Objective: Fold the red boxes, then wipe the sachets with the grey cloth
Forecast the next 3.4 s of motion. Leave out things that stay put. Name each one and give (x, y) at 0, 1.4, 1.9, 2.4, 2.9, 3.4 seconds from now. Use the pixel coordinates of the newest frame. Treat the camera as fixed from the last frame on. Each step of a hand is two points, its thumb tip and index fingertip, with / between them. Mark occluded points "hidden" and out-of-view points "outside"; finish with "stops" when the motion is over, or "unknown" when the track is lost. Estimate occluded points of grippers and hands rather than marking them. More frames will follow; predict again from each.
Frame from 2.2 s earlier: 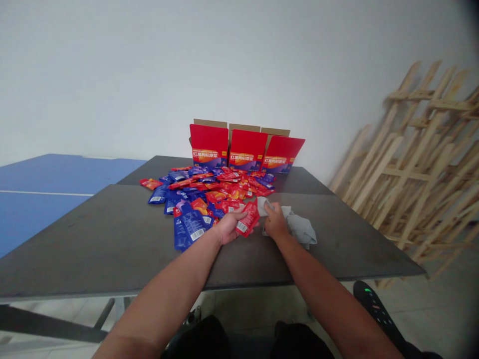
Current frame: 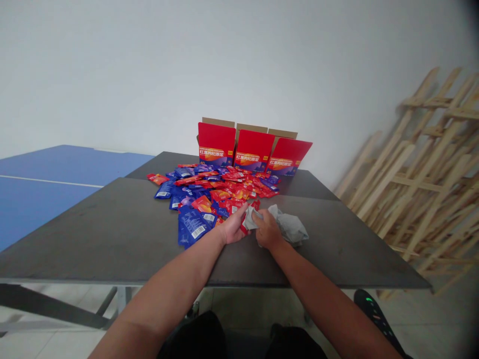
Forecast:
red sachet: (251, 211) (248, 206) (249, 221) (248, 216) (246, 221) (249, 216)
blue sachet: (194, 225) (177, 236) (167, 247) stops
left hand: (248, 204)/(258, 214) (247, 204)/(248, 199) (251, 213)/(255, 209) stops
right hand: (257, 226)/(249, 213) (256, 229)/(246, 221) (267, 222)/(258, 207) (265, 223)/(256, 208) (261, 223)/(253, 209) (268, 220)/(264, 204)

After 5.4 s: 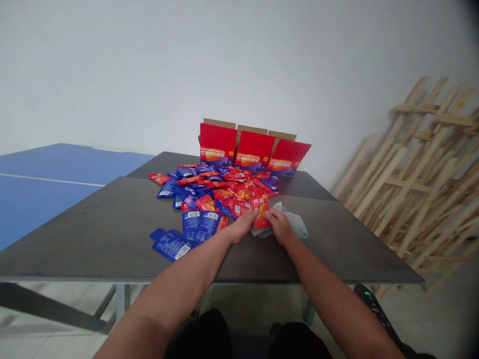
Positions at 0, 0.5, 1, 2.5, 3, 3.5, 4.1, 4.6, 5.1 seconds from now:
red sachet: (261, 212) (314, 212) hidden (333, 224) stops
red sachet: (239, 208) (239, 208) (239, 208) (247, 204) (255, 208) (259, 216) (257, 208) (259, 219) (255, 210)
left hand: (259, 210)/(264, 206) (267, 222)/(269, 213) (266, 226)/(269, 219) (245, 203)/(253, 201) (254, 210)/(256, 206) (257, 215)/(264, 209) (255, 206)/(264, 209) (257, 213)/(264, 212) (254, 206)/(264, 213)
right hand: (265, 212)/(264, 218) (321, 210)/(320, 214) (316, 208)/(316, 207) (258, 234)/(259, 226) (258, 227)/(248, 224) (269, 214)/(264, 207) (255, 229)/(245, 226) (275, 209)/(271, 204) (253, 231)/(245, 226)

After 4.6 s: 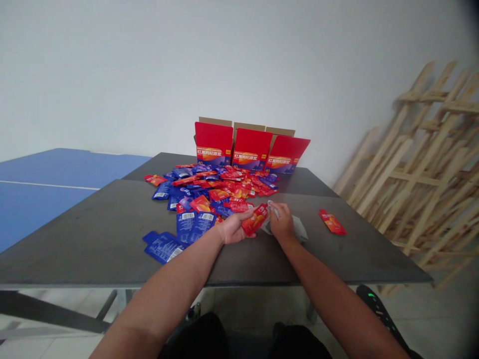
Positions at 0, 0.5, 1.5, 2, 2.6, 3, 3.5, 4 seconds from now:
grey cloth: (296, 227) (282, 225) (293, 226) (287, 225) (297, 227) (286, 226) (296, 228) (294, 227)
red sachet: (255, 219) (251, 209) (242, 203) (251, 212) (254, 221) (249, 209) (253, 220) (248, 214)
left hand: (253, 212)/(261, 211) (251, 205)/(260, 213) (244, 204)/(246, 202) (253, 208)/(254, 207) (257, 216)/(262, 214) (248, 205)/(258, 211) (254, 210)/(262, 217) (247, 203)/(259, 211)
right hand: (273, 208)/(269, 203) (249, 231)/(241, 227) (269, 213)/(267, 209) (257, 224)/(248, 220) (271, 209)/(268, 205) (252, 230)/(245, 228) (262, 215)/(257, 209) (266, 215)/(262, 208)

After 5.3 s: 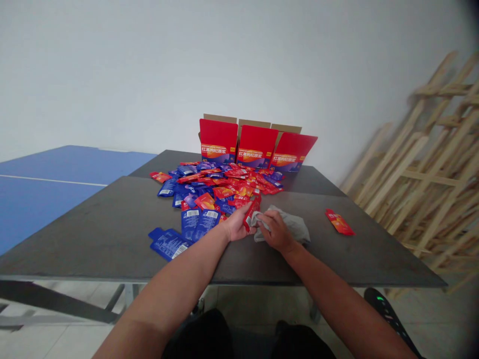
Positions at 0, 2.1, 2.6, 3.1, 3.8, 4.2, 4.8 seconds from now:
grey cloth: (293, 226) (269, 234) (269, 234) (269, 234) (269, 234) (269, 234) (290, 227)
red sachet: (252, 211) (317, 213) stops
left hand: (253, 202)/(260, 212) (267, 220)/(269, 222) (266, 223)/(269, 224) (262, 213)/(262, 213) (261, 218)/(262, 218) (254, 200)/(252, 196) (241, 195)/(250, 208)
right hand: (260, 224)/(255, 217) (328, 203)/(333, 200) (244, 205)/(246, 199) (267, 192)/(260, 189) (256, 213)/(249, 206) (255, 196)/(252, 191) (261, 218)/(260, 209)

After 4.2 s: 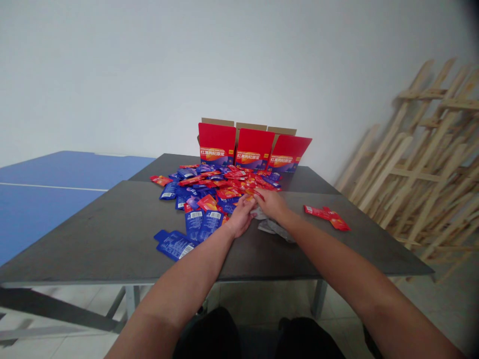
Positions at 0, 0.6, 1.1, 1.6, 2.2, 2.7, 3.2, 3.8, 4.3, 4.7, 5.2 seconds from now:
grey cloth: (274, 227) (292, 222) (287, 220) (291, 219) (300, 223) (289, 219) (299, 223) (289, 220) (300, 223) (298, 221) (288, 219)
red sachet: (249, 199) (246, 210) (250, 208) (252, 224) (258, 215) (252, 214) (256, 218) (251, 215) (254, 212) (252, 209) (255, 205)
left hand: (254, 200)/(252, 196) (242, 195)/(251, 208) (245, 197)/(255, 210) (258, 207)/(262, 220) (254, 201)/(262, 215) (250, 202)/(261, 206) (252, 220)/(265, 209) (248, 212)/(260, 204) (249, 212)/(262, 207) (251, 204)/(253, 201) (252, 202)/(253, 197)
right hand: (255, 196)/(252, 192) (261, 217)/(260, 208) (254, 226)/(250, 220) (255, 220)/(251, 215) (275, 204)/(275, 203) (253, 224)/(246, 222) (273, 205)/(270, 202) (257, 222)/(250, 220) (272, 208)/(268, 205) (270, 211)/(267, 207) (255, 227)/(246, 227)

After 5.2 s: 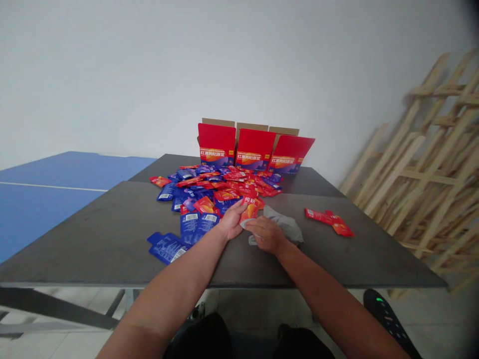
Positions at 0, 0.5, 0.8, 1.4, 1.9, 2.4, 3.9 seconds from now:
grey cloth: (285, 225) (297, 229) (299, 228) (289, 226) (296, 229) (283, 226) (272, 236)
red sachet: (251, 209) (255, 219) (255, 217) (251, 220) (250, 218) (248, 225) (263, 208)
left hand: (250, 205)/(252, 200) (257, 213)/(261, 209) (255, 209)/(258, 205) (251, 206)/(262, 212) (251, 205)/(260, 211) (250, 205)/(263, 217) (254, 207)/(263, 209)
right hand: (253, 232)/(243, 231) (268, 213)/(262, 209) (274, 210)/(270, 205) (259, 219)/(252, 214) (270, 214)/(265, 208) (253, 228)/(244, 224) (272, 209)/(269, 211)

